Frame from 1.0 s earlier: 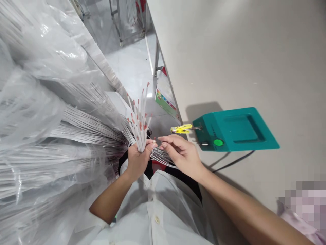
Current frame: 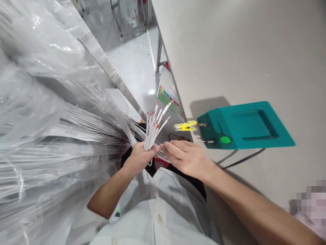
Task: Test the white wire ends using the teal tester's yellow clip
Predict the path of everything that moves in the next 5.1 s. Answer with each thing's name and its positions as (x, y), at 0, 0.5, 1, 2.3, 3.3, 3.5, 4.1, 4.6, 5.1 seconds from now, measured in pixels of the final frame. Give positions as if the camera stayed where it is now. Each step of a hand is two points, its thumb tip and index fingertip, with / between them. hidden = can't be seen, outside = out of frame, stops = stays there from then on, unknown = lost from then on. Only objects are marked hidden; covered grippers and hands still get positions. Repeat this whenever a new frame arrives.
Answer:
bundle of white wires with copper tips: (151, 137) (147, 138) (147, 141) (145, 140) (146, 141) (144, 140) (145, 141) (143, 140) (146, 143)
left hand: (160, 146)/(156, 153) (160, 147)/(159, 148) (163, 153)/(161, 156) (159, 146)/(160, 146) (160, 150)/(162, 148) (158, 148)/(159, 146) (161, 150)/(161, 149) (159, 148)/(158, 147) (158, 149)/(159, 149)
right hand: (167, 151)/(163, 151) (169, 141)/(163, 139) (162, 151)/(160, 153) (165, 147)/(163, 146) (166, 147)/(161, 145) (167, 147)/(161, 145) (164, 145)/(160, 147) (164, 145)/(158, 141) (161, 147)/(163, 152)

